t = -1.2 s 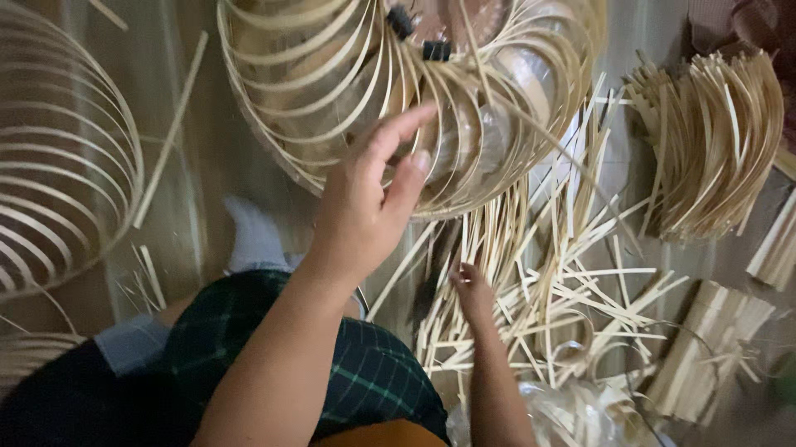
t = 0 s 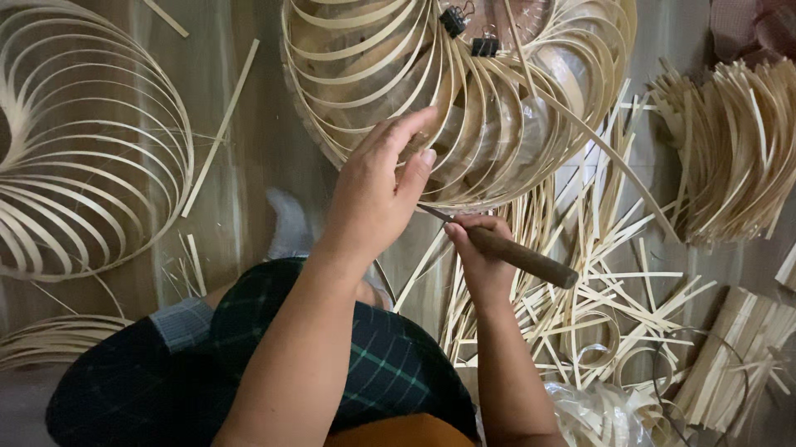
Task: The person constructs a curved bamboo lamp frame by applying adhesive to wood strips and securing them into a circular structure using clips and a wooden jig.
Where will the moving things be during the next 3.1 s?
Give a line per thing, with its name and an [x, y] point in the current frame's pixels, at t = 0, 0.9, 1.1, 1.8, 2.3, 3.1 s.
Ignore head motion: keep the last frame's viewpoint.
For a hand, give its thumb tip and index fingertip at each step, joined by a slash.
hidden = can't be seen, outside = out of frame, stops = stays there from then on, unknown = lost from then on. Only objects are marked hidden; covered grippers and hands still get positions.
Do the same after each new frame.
wooden-handled metal tool: [500, 247] [480, 243] [463, 243] [462, 219] [460, 210] [551, 217]
long thin bamboo strip: [606, 150] [606, 150] [606, 150] [527, 148] [534, 151] [562, 129]
left hand: [428, 152]/[430, 110] [473, 225]/[496, 153] [501, 270]/[529, 234] [492, 193]/[513, 185] [483, 181]/[503, 168] [511, 283]/[520, 232]
right hand: [451, 228]/[465, 224] [423, 213]/[427, 208] [415, 214]/[416, 201] [468, 218]/[474, 216] [457, 211]/[463, 210] [542, 203]/[529, 197]

